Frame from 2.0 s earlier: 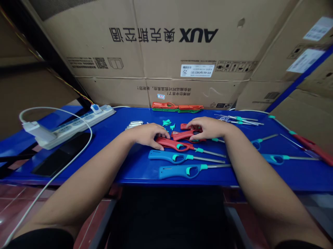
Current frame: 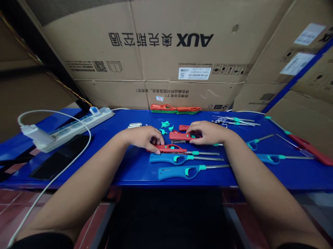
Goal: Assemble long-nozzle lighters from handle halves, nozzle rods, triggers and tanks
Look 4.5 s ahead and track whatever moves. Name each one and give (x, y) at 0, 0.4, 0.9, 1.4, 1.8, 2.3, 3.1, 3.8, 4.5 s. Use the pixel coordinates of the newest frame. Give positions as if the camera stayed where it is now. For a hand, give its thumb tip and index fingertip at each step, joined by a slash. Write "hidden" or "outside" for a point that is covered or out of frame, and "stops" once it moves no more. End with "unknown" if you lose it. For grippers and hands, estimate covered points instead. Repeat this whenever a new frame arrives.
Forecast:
red handle cover half: (183, 137) (186, 117) (190, 120) (187, 121) (188, 120) (188, 118) stops
red handle cover half: (168, 148) (165, 128) (165, 116) (184, 111) (187, 119) (188, 117) stops
red handle cover half: (185, 128) (185, 128) (185, 128) (185, 128) (185, 128) (185, 128) (194, 125) (190, 126) (191, 126)
left hand: (159, 154)/(162, 148) (160, 132)/(160, 127) (157, 117)/(159, 116) (174, 113)/(177, 112) (181, 122)/(183, 121) (180, 119)/(182, 119) (183, 124)/(184, 124) (183, 130)/(185, 127) (184, 131)/(184, 128)
right hand: (191, 141)/(186, 136) (192, 125)/(192, 119) (196, 119)/(194, 119) (194, 116)/(192, 111) (193, 121)/(192, 122) (195, 121)/(194, 121) (199, 125)/(193, 124) (198, 132)/(197, 130) (199, 130)/(197, 127)

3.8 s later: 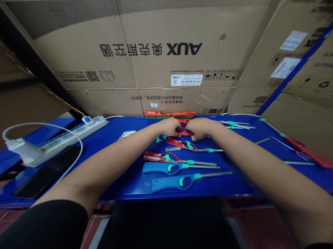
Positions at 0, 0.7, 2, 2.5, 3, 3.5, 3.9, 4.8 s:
red handle cover half: (184, 133) (186, 132) (182, 121) stops
red lighter body with nozzle: (170, 158) (170, 158) (174, 160) (175, 161) (176, 156) stops
teal trigger: (166, 157) (166, 157) hidden hidden (175, 153) (173, 155) (177, 150) (160, 131)
teal trigger: hidden hidden (190, 133) (192, 133) (190, 132) (190, 132) (191, 133) (198, 128)
left hand: (179, 136)/(181, 133) (179, 137)/(180, 135) (171, 161)/(174, 158) (172, 160)/(173, 160) (173, 156)/(174, 156) (176, 160)/(177, 157) (176, 150)/(175, 151) (157, 133)/(160, 129)
right hand: (194, 138)/(192, 136) (194, 136)/(192, 133) (186, 142)/(187, 137) (197, 132)/(195, 133) (190, 134)/(194, 136) (193, 134)/(193, 136) (193, 131)/(194, 134) (199, 133)/(194, 130)

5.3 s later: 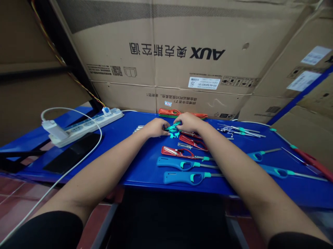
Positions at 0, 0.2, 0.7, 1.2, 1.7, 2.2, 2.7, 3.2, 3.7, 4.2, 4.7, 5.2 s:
red lighter body with nozzle: (186, 154) (186, 154) (186, 154) (186, 154) (185, 154) (180, 154) (178, 151) (185, 153) stops
blue long-nozzle lighter: (257, 156) (257, 156) (257, 156) (257, 157) (249, 153) (261, 153) stops
blue long-nozzle lighter: (279, 172) (279, 172) (279, 172) (266, 169) (256, 161) (274, 163) stops
clear fuel tank: (171, 151) (171, 151) (172, 151) (173, 152) (174, 152) (173, 151) (176, 146) (172, 129) (185, 137) (185, 142) (164, 141) (140, 140)
clear fuel tank: (185, 146) (185, 146) (185, 146) (185, 146) (185, 146) (185, 146) (185, 146) (184, 146) (190, 146) (189, 145) (165, 143) (142, 142)
left hand: (169, 135)/(169, 130) (168, 130)/(170, 127) (181, 163)/(181, 158) (181, 164)/(181, 159) (172, 151)/(173, 145) (170, 151)/(170, 149) (173, 147)/(175, 146) (171, 132)/(171, 131) (186, 143)/(181, 140) (183, 146)/(184, 146) unknown
right hand: (179, 127)/(175, 126) (179, 128)/(177, 127) (272, 163)/(266, 156) (264, 172)/(256, 159) (252, 160)/(242, 147) (187, 145)/(189, 148) (185, 152)/(188, 155) (188, 148)/(192, 151) (196, 148)/(196, 148) (197, 146)/(197, 148) (198, 144)/(198, 146) (201, 135)/(200, 134)

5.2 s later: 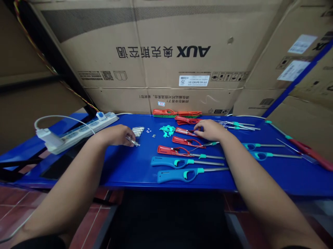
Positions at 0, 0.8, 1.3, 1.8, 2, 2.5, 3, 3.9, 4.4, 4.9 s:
red handle base half: (187, 142) (187, 142) (187, 142) (187, 142) (187, 142) (187, 142) (187, 142) (200, 143) (201, 145) (201, 147)
red handle base half: (187, 133) (189, 132) (185, 135) (189, 134) (189, 134) (188, 137) (190, 140) (191, 133) (196, 139) (198, 142)
clear fuel tank: (133, 142) hidden hidden (130, 148) stops
clear fuel tank: (135, 144) hidden hidden (132, 154) (132, 154) (132, 154) hidden hidden hidden hidden
clear fuel tank: (182, 131) (185, 131) (183, 133) (139, 142) (124, 155) (127, 154) hidden hidden (123, 157) (123, 157)
nozzle rod with wires: hidden hidden hidden (217, 134) (215, 133) (217, 131) (215, 140) (224, 134) (221, 130) (220, 130)
nozzle rod with wires: (213, 143) (213, 143) (213, 143) (213, 143) (213, 143) (213, 143) (216, 142) (223, 136) (221, 132) (220, 133)
left hand: (133, 145)/(134, 142) (181, 134)/(181, 133) (178, 134)/(177, 134) (138, 144)/(139, 144) (120, 159)/(124, 156) (131, 157)/(132, 152) (180, 138)/(181, 137) (181, 131)/(183, 133) (189, 147)/(192, 138) (192, 145)/(194, 140)
right hand: (195, 132)/(195, 132) (193, 134)/(193, 135) (194, 137)/(193, 138) (216, 133)/(210, 130) (222, 135)/(216, 134) (215, 137)/(209, 134) (215, 145)/(214, 143) (216, 141)/(219, 140) (212, 138)/(216, 137) (212, 138)/(216, 137)

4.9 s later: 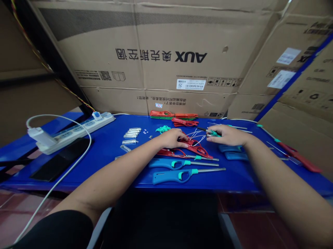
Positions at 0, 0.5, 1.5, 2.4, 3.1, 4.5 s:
nozzle rod with wires: (213, 133) (214, 120) (221, 120) (212, 128) (210, 122) (204, 127)
nozzle rod with wires: (214, 135) (215, 122) (222, 122) (214, 136) (213, 143) (213, 143)
left hand: (188, 147)/(189, 141) (187, 150)/(189, 141) (191, 143)/(192, 131) (188, 137)/(184, 140) (181, 140)/(186, 126) (191, 134)/(189, 137)
right hand: (206, 140)/(211, 139) (206, 127)/(208, 127) (213, 126)/(219, 127) (202, 129)/(204, 134) (205, 124)/(203, 128) (199, 130)/(193, 131)

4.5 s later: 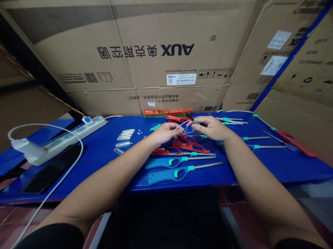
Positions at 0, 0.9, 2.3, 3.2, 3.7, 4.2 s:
nozzle rod with wires: (197, 122) (202, 128) (191, 123) (186, 128) stops
left hand: (185, 130)/(183, 134) (181, 134)/(176, 136) (175, 122)/(173, 126) (169, 129)/(172, 132) (166, 131)/(171, 127) (166, 132)/(172, 127)
right hand: (191, 126)/(187, 127) (203, 133)/(200, 130) (192, 126)/(190, 125) (186, 131)/(185, 130) stops

